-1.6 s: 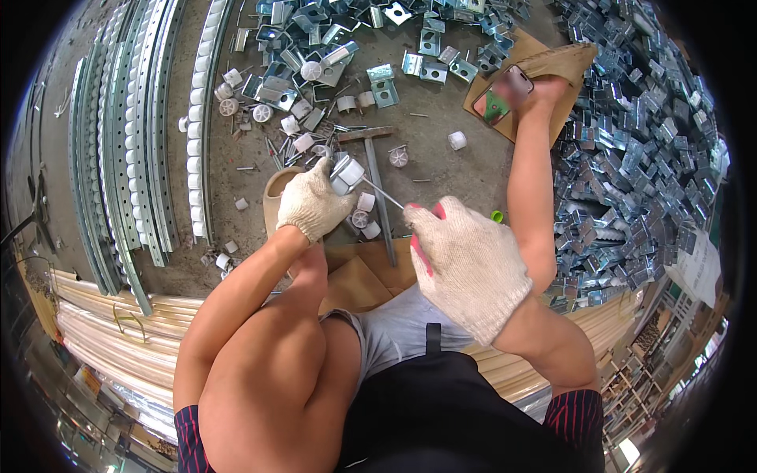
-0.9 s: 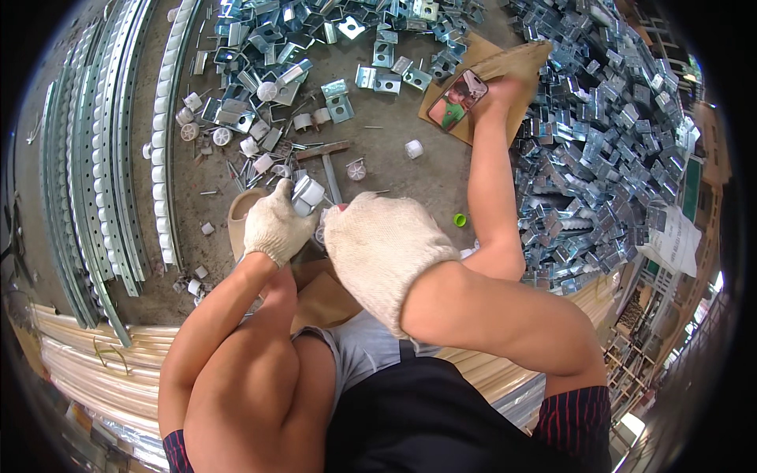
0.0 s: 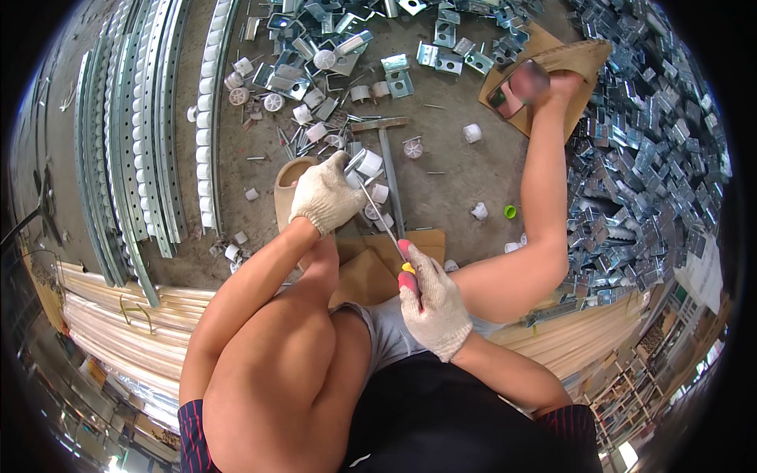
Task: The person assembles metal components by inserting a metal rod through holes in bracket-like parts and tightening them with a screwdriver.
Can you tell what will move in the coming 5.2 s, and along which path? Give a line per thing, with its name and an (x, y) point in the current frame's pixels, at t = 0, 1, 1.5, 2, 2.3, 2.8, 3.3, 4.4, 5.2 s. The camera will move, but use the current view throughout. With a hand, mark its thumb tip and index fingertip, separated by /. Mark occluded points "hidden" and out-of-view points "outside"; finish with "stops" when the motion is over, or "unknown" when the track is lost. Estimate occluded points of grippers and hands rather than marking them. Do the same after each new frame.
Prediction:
metal roller track rail: (355, 173) (354, 170) (349, 171) (354, 177) (357, 171) (361, 170) (352, 174) (333, 192) (336, 206)
yellow-handled screwdriver: (397, 251) (359, 246) (358, 236) (427, 203) (421, 205) (409, 209) stops
white plastic roller: (370, 163) (368, 161) (367, 155) (369, 166) (373, 169) (429, 184) (424, 179) stops
metal bracket with holes: (440, 59) (440, 59) (440, 59) (440, 59) (440, 59) (440, 59) (440, 59) (381, 167) (358, 178)
left hand: (366, 192)/(347, 163) (367, 194)/(347, 158) (364, 194)/(352, 162) (372, 192)/(350, 163) (366, 191)/(347, 165) (371, 189)/(348, 162) (360, 199)/(342, 178) (345, 212)/(321, 188) (347, 229)/(333, 199)
right hand: (402, 281)/(405, 244) (349, 256)/(352, 240) (349, 253)/(353, 239) (418, 210)/(429, 200) (370, 194)/(393, 164) (419, 196)/(430, 185) (461, 169)/(465, 158) (407, 143)/(405, 135) (373, 143)/(361, 142)

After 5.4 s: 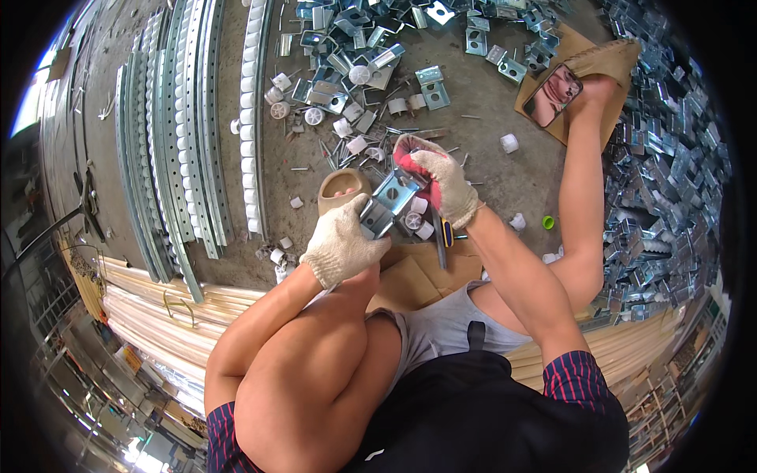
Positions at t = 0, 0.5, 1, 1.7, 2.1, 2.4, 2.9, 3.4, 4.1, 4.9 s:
metal roller track rail: (375, 219) (377, 214) (380, 212) (393, 221) (396, 222) (398, 229) (399, 231) (394, 229) (393, 221) (399, 212)
metal bracket with holes: (396, 190) (415, 165) (411, 192) (412, 199) (415, 202) (418, 203) (420, 209) (416, 212) (420, 206) (415, 201)
left hand: (385, 237)/(371, 214) (391, 227)/(378, 184) (391, 229)/(374, 203) (403, 240)/(389, 205) (404, 237)/(396, 205) (404, 244)/(392, 211) (416, 251)/(397, 217) (415, 245)/(401, 208) (416, 244)/(402, 205) (406, 242)/(398, 191)
right hand: (410, 157)/(394, 151) (425, 144)/(422, 147) (421, 163)/(422, 174) (428, 167)/(419, 166) (424, 174)/(414, 171) (425, 166)/(418, 167) (431, 179)/(416, 173) (426, 196)/(419, 194) (416, 185)/(418, 191) (421, 182)/(420, 182)

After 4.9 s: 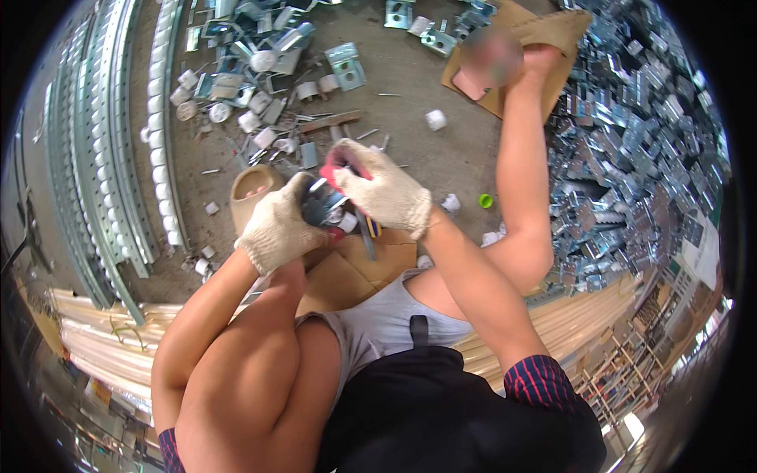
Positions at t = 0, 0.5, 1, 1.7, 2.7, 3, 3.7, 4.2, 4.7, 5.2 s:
metal roller track rail: (316, 207) (180, 260) (193, 257) (186, 256) (189, 256) (190, 261) (190, 256) (174, 259) (212, 279) (232, 277)
metal-handled hammer: (363, 231) (363, 231) (363, 231) (344, 164) (263, 155) (213, 148) (231, 134) (393, 146) (392, 127) (379, 142)
metal bracket with holes: (328, 195) (431, 149) (440, 154) (440, 154) (440, 154) (440, 154) (440, 154) (440, 154) (440, 154) (435, 147)
left hand: (326, 240)/(314, 184) (255, 169)/(235, 146) (252, 162)/(221, 153) (240, 167)/(211, 152) (244, 168)/(217, 156) (247, 168)/(220, 156) (246, 171)/(220, 154) (229, 172)/(211, 168) (233, 203)/(232, 200) (252, 221)/(258, 211)
right hand: (334, 172)/(334, 172) (403, 175)/(419, 151) (347, 175)/(373, 161) (353, 180)/(374, 172) (322, 182)/(314, 168) (282, 159)/(275, 137) (304, 158)/(291, 130) (405, 181)/(414, 150) (407, 170)/(412, 139) (420, 172)/(426, 154)

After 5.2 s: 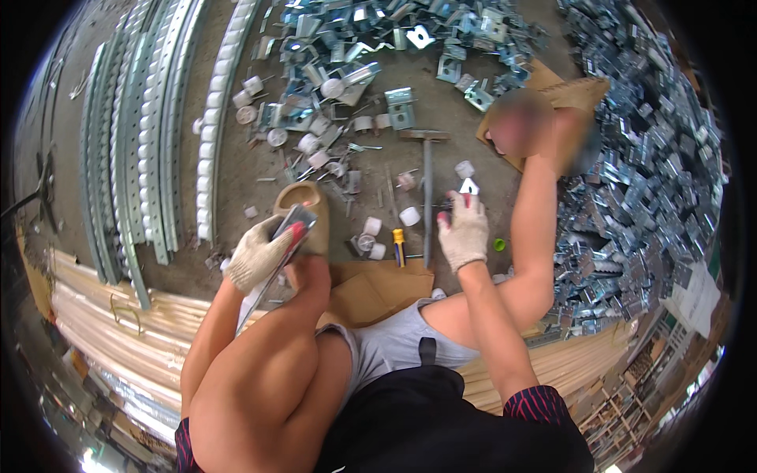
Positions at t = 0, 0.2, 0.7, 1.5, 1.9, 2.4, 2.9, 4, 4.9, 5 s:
metal roller track rail: (265, 278) (276, 281) (275, 296) (321, 245) (320, 247) (300, 238) (301, 232) (304, 235) (317, 251) (318, 252)
metal-handled hammer: (427, 183) (427, 183) (427, 183) (427, 183) (427, 183) (427, 183) (450, 183) (394, 209) (411, 209) (423, 200)
metal bracket with holes: (464, 193) (469, 215) (346, 218) (336, 223) (336, 229) (319, 212) (326, 198) (326, 207) (334, 227) (335, 226)
left hand: (296, 230)/(300, 223) (318, 235)/(312, 213) (329, 257)/(316, 231) (332, 255)/(320, 225) (334, 259)/(323, 226) (325, 254)/(313, 214) (324, 242)/(311, 193) (333, 243)/(313, 202) (332, 270)/(320, 227) (331, 270)/(321, 230)
right hand: (449, 213)/(456, 198) (467, 212)/(471, 203) (357, 186)/(352, 190) (332, 188)/(327, 192) (332, 193)/(326, 197) (401, 185)/(416, 180) (457, 221)/(458, 206) (448, 244)/(429, 212) (452, 247)/(435, 216) (457, 244)/(441, 212)

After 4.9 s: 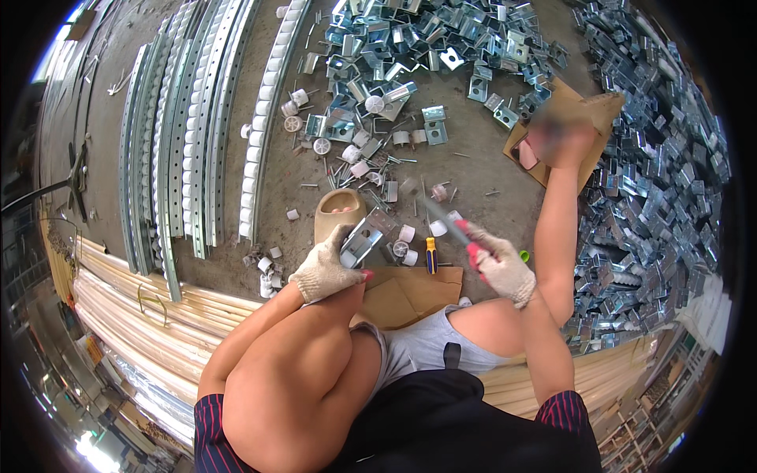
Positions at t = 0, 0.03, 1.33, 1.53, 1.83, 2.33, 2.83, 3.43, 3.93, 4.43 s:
metal roller track rail: (351, 254) (352, 255) (336, 240) (347, 288) (340, 261) (182, 284) (124, 118) (309, 254) (311, 258) (339, 234)
metal-handled hammer: (440, 215) (451, 207) (461, 183) (456, 207) stops
metal bracket with holes: (368, 233) (368, 232) (379, 187) (393, 213) (376, 197) (349, 224) hidden hidden hidden hidden
metal bracket with holes: (502, 112) (502, 112) (502, 112) (502, 112) (502, 112) (502, 112) (502, 112) (483, 129) (464, 145) (395, 187)
left hand: (365, 271)/(355, 232) (364, 272)/(355, 235) (352, 284)/(343, 248) (386, 396)/(384, 380) (373, 374)/(365, 356) (55, 139)/(72, 134) (114, 59)/(139, 77) (334, 343)/(332, 332) (315, 321)/(310, 309) (344, 257)/(330, 232)
right hand: (477, 252)/(462, 224) (482, 250)/(467, 220) (463, 216)/(473, 188) (385, 202)/(402, 171) (353, 192)/(360, 171) (332, 228)/(324, 203) (294, 240)/(286, 231) (491, 114)/(495, 92) (445, 142)/(456, 147) (392, 177)/(395, 184)

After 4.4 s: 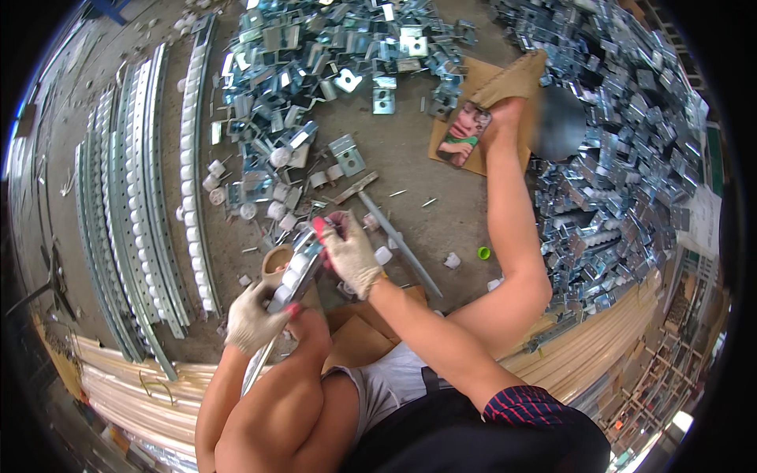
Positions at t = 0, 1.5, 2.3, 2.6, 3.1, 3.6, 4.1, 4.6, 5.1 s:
metal roller track rail: (286, 290) (320, 276) (330, 282) (330, 283) (329, 287) (325, 285) (336, 283) (338, 283) (341, 290)
metal bracket with holes: (319, 233) (345, 244) (349, 249) (350, 250) (348, 256) (353, 259) (360, 254) (363, 256) (367, 257)
left hand: (296, 310)/(279, 289) (335, 286)/(312, 266) (346, 295)/(320, 246) (346, 294)/(321, 245) (341, 294)/(324, 259) (341, 294)/(324, 261) (352, 293)/(330, 260) (353, 294)/(336, 260) (353, 299)/(332, 261)
right hand: (315, 224)/(323, 227) (346, 210)/(340, 220) (335, 229)/(344, 227) (335, 232)/(345, 235) (332, 236)/(345, 243) (350, 237)/(355, 246) (354, 225)/(358, 239) (355, 222)/(348, 230) (365, 225)/(356, 224)

